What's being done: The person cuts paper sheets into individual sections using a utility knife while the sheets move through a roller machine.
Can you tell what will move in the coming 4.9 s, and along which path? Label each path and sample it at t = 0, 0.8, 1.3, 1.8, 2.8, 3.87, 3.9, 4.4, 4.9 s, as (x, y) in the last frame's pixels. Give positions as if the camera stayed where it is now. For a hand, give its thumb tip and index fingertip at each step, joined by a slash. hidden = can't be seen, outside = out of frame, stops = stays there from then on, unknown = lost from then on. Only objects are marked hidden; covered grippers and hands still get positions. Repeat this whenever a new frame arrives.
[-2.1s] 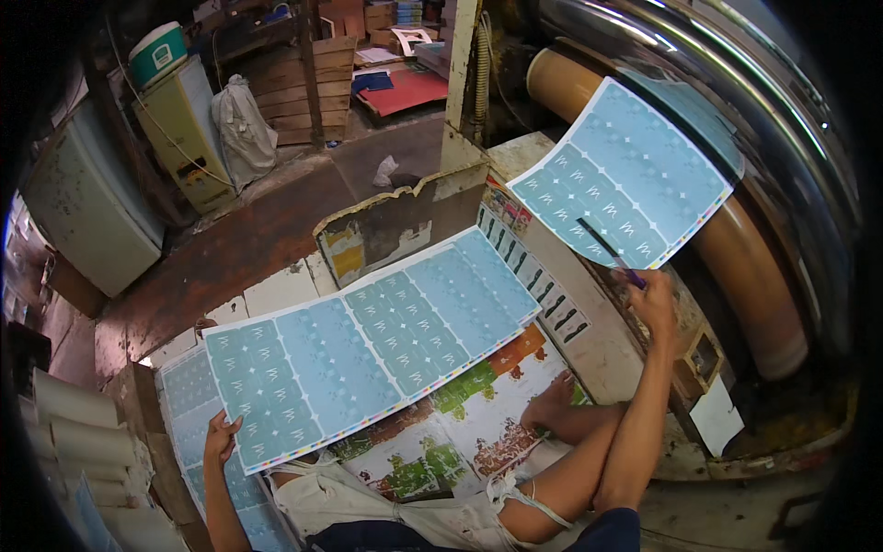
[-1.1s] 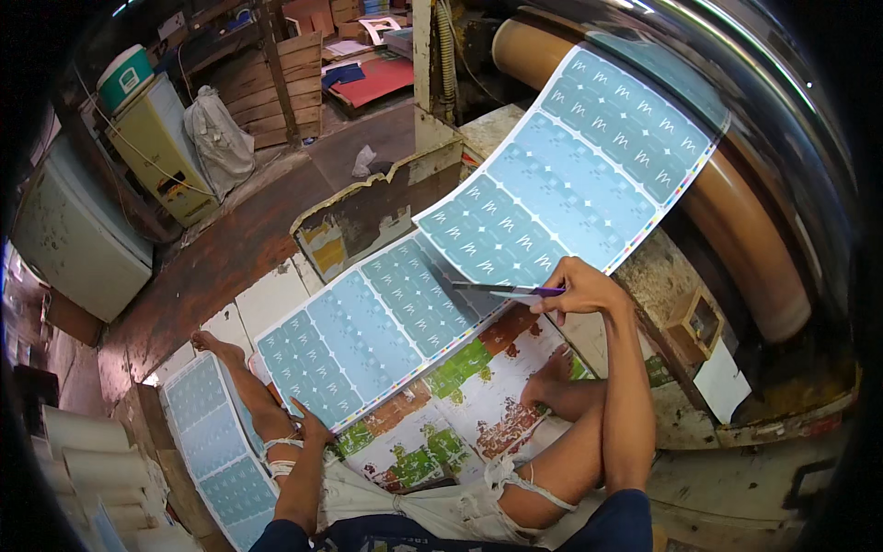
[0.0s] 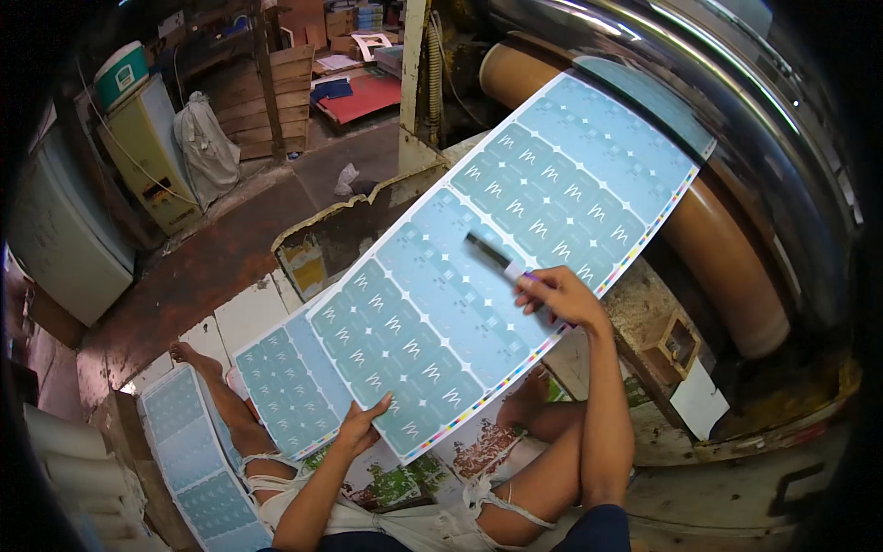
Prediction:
purple-handled utility knife: (513, 272) (654, 269) (655, 266) (655, 249) (584, 264) (484, 346) (470, 354) (501, 293) (710, 191)
blue and teal printed sheet: (508, 241) (415, 315) (398, 338) (421, 334) (373, 332) (357, 330) stops
blue and teal printed sheet: hidden (601, 129) (601, 129) (627, 184) (580, 180) (530, 227) (517, 232) (429, 311) (521, 220)
left hand: (390, 399)/(386, 387) (291, 439)/(289, 425) (273, 450)/(272, 438) (315, 440)/(306, 432) (292, 412)/(239, 385) (413, 324)/(442, 330) (417, 323)/(438, 326) (344, 403)/(344, 393) (356, 361)/(347, 347)
right hand: (523, 281)/(521, 296) (652, 269)/(655, 265) (648, 266)/(650, 263) (653, 255)/(652, 237) (587, 271)/(574, 253) (481, 362)/(483, 352) (474, 369)/(474, 359) (498, 307)/(503, 309) (712, 191)/(709, 189)

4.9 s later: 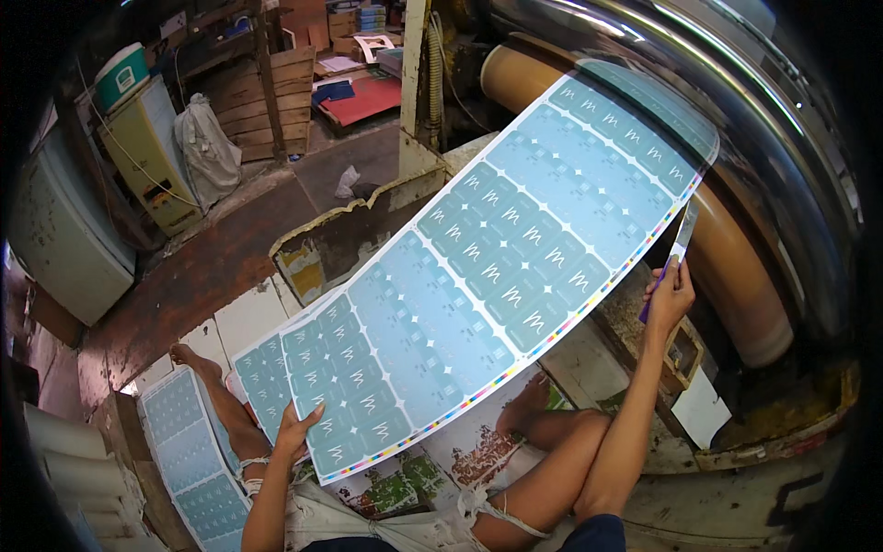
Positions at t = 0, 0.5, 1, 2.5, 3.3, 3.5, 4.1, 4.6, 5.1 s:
purple-handled utility knife: (675, 255) (609, 290) (474, 355) (468, 343) (440, 348) (590, 316) (685, 424) (720, 387) (698, 221)
blue and teal printed sheet: (466, 290) (396, 347) (338, 394) (350, 367) (372, 393) (372, 393) hidden hidden hidden
blue and teal printed sheet: (624, 131) (624, 131) (469, 275) (496, 291) (536, 276) (525, 273) (533, 261) (532, 255) (523, 261)
left hand: (323, 409)/(318, 393) (279, 440)/(279, 427) (251, 457)/(249, 447) (345, 410)/(327, 380) (410, 356)/(410, 346) (405, 373)/(396, 359) (404, 377)/(395, 365) (407, 372)/(398, 364) (405, 378)/(391, 372)
right hand: (675, 258)/(675, 251) (611, 291)/(611, 284) (502, 366)/(485, 344) (473, 363)/(483, 366) (460, 365)/(467, 363) (582, 328)/(571, 325) (677, 427)/(675, 425) (713, 393)/(703, 395) (703, 218)/(694, 221)

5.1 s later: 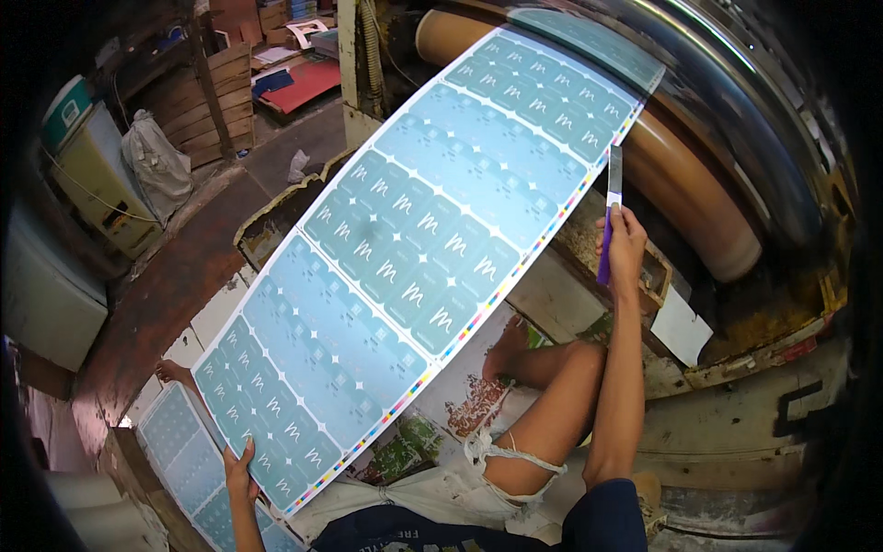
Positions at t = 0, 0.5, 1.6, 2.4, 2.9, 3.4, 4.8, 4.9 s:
purple-handled utility knife: (611, 210) (606, 166) (302, 396) (273, 427) (245, 473) (245, 447) (372, 389) (354, 400)
blue and teal printed sheet: (362, 293) (354, 305) (239, 409) (245, 401) (186, 447) (186, 447) hidden hidden
blue and teal printed sheet: (541, 94) (556, 75) (262, 357) (216, 424) (191, 450) (240, 391) (215, 443) (202, 440)
blue and teal printed sheet: hidden hidden hidden hidden hidden hidden (328, 269) (304, 282)
left hand: (249, 440)/(243, 430) (247, 444)/(241, 431) (180, 470)/(177, 463) (231, 492)/(186, 468) (200, 457)/(225, 447) (208, 474)/(206, 459) (162, 509)/(156, 497) (153, 510)/(147, 499)
right hand: (619, 206)/(606, 210) (613, 179)/(619, 140) (315, 419)/(322, 410) (285, 449)/(308, 450) (265, 496)/(281, 485) (251, 468)/(271, 468) (407, 400)/(368, 370) (376, 410)/(343, 383)

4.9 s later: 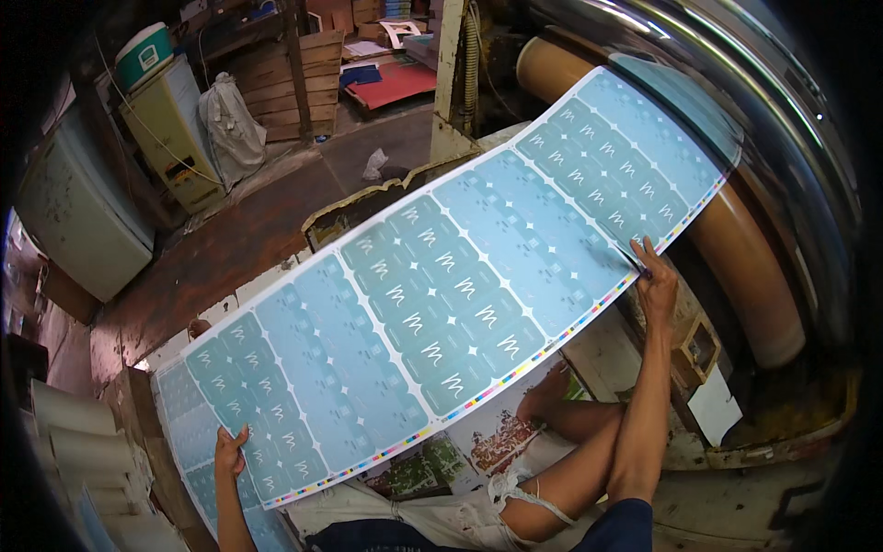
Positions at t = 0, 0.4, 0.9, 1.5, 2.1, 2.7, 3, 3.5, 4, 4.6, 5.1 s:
purple-handled utility knife: (633, 262) (619, 244) (577, 260) (556, 277) (511, 294) (579, 264) (703, 220) (708, 222) (724, 178) (700, 181) (634, 223)
blue and teal printed sheet: (384, 333) (360, 343) (395, 327) (405, 333) (408, 311) (408, 311) (408, 311) (408, 311) hidden hidden hidden
blue and teal printed sheet: (621, 159) (615, 164) (591, 195) (584, 225) (591, 211) (583, 216) (575, 226) (533, 261) (524, 267) (498, 302) (424, 309)
blue and teal printed sheet: hidden hidden hidden hidden hidden hidden (682, 120) (682, 120) (681, 119) (673, 116) (645, 160)
left hand: (247, 429)/(239, 415) (231, 412)/(224, 401) (291, 381)/(287, 375) (418, 403)/(411, 362) (441, 337)/(435, 326) (453, 350)/(448, 343) (446, 354)/(438, 348) (398, 384)/(395, 374) (391, 385)/(384, 373) (379, 424)/(368, 418) (310, 386)/(304, 380)
right hand: (645, 275)/(636, 240) (630, 270)/(623, 248) (578, 281)/(579, 276) (556, 297)/(570, 309) (529, 317)/(544, 319) (591, 274)/(588, 279) (696, 217)/(688, 221) (710, 218)/(701, 219) (716, 194)/(727, 178) (711, 197)/(702, 180) (644, 242)/(636, 229)

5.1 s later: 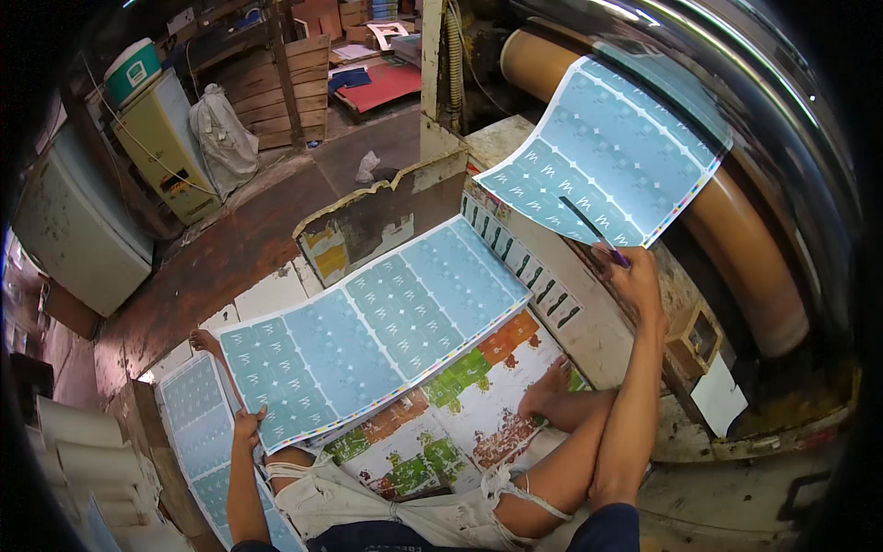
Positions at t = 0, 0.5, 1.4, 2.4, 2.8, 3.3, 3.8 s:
purple-handled utility knife: (600, 237) (525, 270) (423, 356) (671, 244) (657, 274) (609, 258) (652, 264)
blue and teal printed sheet: (373, 331) (347, 338) (314, 348) (227, 382) (227, 382) hidden hidden
blue and teal printed sheet: (607, 159) (488, 204) (436, 269) (448, 287) (405, 319) (357, 349) (346, 361)
blue and teal printed sheet: hidden hidden hidden (631, 97) (631, 97) (574, 146) (620, 162)
left hand: (265, 408)/(261, 401) (286, 415)/(237, 393) (341, 392)/(356, 386) (309, 413)/(311, 402) (276, 425)/(279, 414) (235, 444)/(237, 433) (224, 451)/(217, 444)
right hand: (612, 260)/(602, 245) (521, 295)/(527, 288) (440, 388)/(457, 381) (667, 251)/(664, 248) (654, 274)/(650, 273) (633, 285)/(638, 236) (659, 280)/(649, 253)

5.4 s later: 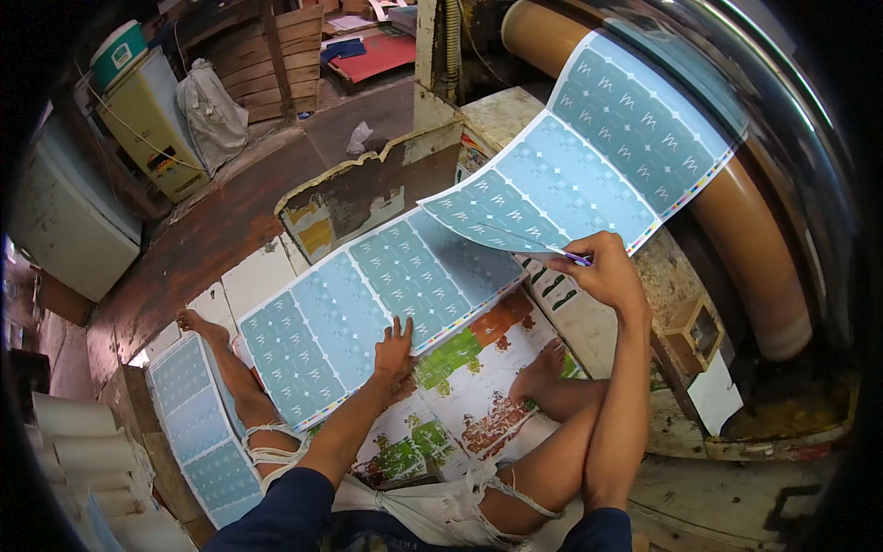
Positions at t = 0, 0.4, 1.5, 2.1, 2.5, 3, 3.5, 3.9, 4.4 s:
purple-handled utility knife: (552, 248) (503, 302) (716, 204) (730, 230) (645, 219) (633, 213) (605, 221) (574, 231) (502, 304)
blue and teal printed sheet: (593, 163) (579, 189) (522, 221) (390, 315) (374, 320) (357, 316) (373, 308) (370, 304) (360, 309)
blue and teal printed sheet: hidden hidden (671, 87) (671, 87) (622, 128) (629, 135) (616, 139) (599, 145) (583, 171)
left hand: (416, 360)/(409, 319) (435, 296)/(455, 294) (376, 362)/(369, 347) (240, 445)/(239, 424) (241, 447)/(233, 435) (232, 427)/(223, 419) (258, 388)/(255, 379) (278, 385)/(245, 372) (409, 335)/(423, 338)
right hand: (557, 264)/(563, 256) (516, 312)/(526, 305) (719, 201)/(716, 197) (700, 237)/(716, 224) (653, 249)/(647, 209) (640, 235)/(634, 222) (610, 242)/(609, 243) (578, 253)/(579, 255) (525, 335)/(535, 327)

